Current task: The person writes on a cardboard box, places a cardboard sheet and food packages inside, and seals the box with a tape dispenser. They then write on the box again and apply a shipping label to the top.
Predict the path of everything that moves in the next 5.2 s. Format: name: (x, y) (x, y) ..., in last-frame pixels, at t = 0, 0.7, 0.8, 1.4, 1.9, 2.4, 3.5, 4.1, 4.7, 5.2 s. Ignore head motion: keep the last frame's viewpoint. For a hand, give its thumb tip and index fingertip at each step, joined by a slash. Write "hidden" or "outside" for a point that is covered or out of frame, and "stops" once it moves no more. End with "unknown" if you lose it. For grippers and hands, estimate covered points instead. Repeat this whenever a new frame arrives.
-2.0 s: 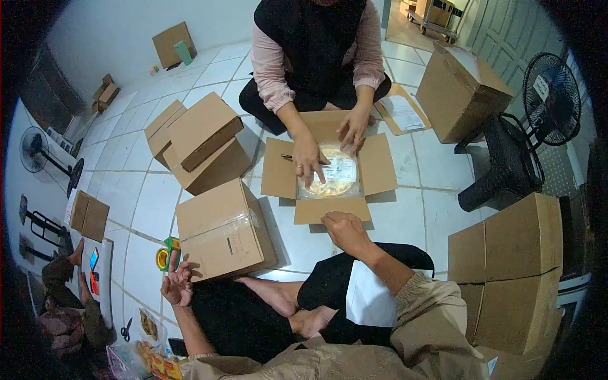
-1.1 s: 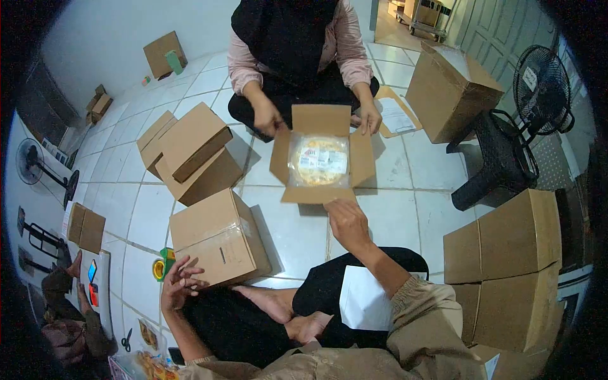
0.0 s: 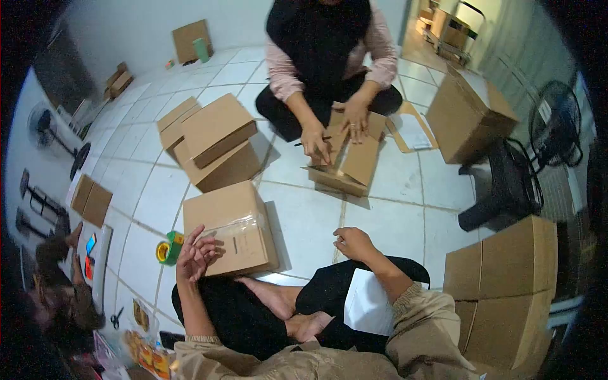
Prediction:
large taped cardboard box: (229, 230) (230, 230) (238, 226) (266, 216) stops
white printed paper sheet: (369, 302) (369, 302) (369, 302) (369, 302) (390, 303) (369, 308) (274, 270) (265, 249) stops
black pen: hidden hidden (178, 263) (189, 260) (197, 258) (197, 258) hidden (184, 255) (180, 254) (200, 252)
left hand: (191, 248)/(198, 226) (173, 231)/(194, 223) (175, 231)/(196, 222) (186, 234)/(185, 230) (197, 267)/(187, 271) (197, 269)/(192, 271) (233, 268)/(233, 256) (170, 240)/(195, 238) (192, 238)/(192, 236) (214, 227)/(213, 217)
right hand: (336, 244)/(336, 236) (248, 223)/(261, 205) (250, 217)/(259, 206) (333, 236)/(341, 217) (423, 304)/(429, 299) (402, 315)/(416, 314) (278, 241)/(270, 227) (260, 265)/(267, 232) (303, 268)/(303, 270) (298, 264)/(295, 268)

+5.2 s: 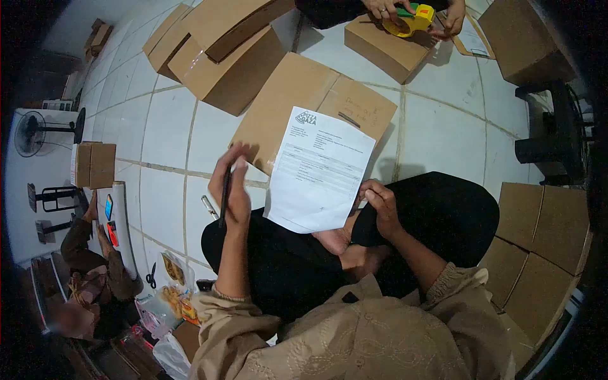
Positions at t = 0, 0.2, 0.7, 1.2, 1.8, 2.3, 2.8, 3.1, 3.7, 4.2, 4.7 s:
large taped cardboard box: (313, 125) (317, 125) (319, 141) (322, 131) (319, 139) (318, 144) stops
white printed paper sheet: (318, 171) (317, 171) (337, 187) (334, 190) (319, 169) (319, 172) (322, 166) (322, 166) (332, 157) (332, 158) (311, 169)
black pen: (225, 193) (230, 140) (240, 182) (240, 178) (245, 179) (245, 178) (242, 162) (247, 165) (259, 171) (266, 176) (246, 184)
left hand: (240, 156)/(236, 140) (248, 122)/(239, 111) (257, 156)/(249, 159) (254, 153)/(248, 156) (254, 158)/(245, 159) (254, 157)/(246, 159) (261, 147)/(249, 154) (239, 143)/(243, 144) (289, 147)/(281, 145) (296, 151)/(286, 151) (248, 153)/(249, 152)
right hand: (366, 193)/(359, 196) (364, 192)/(359, 188) (385, 181)/(382, 174) (356, 169)/(364, 175) (350, 158)/(378, 119) (295, 197)/(298, 152) (297, 263)/(284, 224) (359, 149)/(357, 115) (359, 152)/(362, 84) (365, 138)/(367, 120) (334, 208)/(330, 200)

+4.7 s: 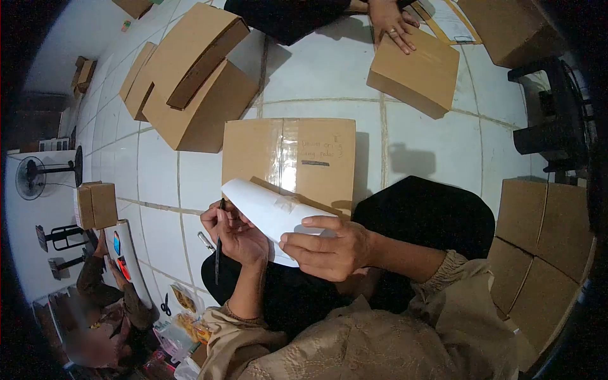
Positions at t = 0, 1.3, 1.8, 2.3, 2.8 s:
white printed paper sheet: (280, 217) (298, 202) stops
black pen: (219, 241) (255, 241) (260, 240) (221, 234) (229, 232)
left hand: (216, 212)/(218, 209) (273, 205)/(266, 212) (276, 204)/(269, 212) (250, 204)/(242, 212) (254, 205)/(244, 210)
right hand: (303, 259)/(297, 254) (337, 191)/(336, 162) (344, 200)/(351, 193) stops

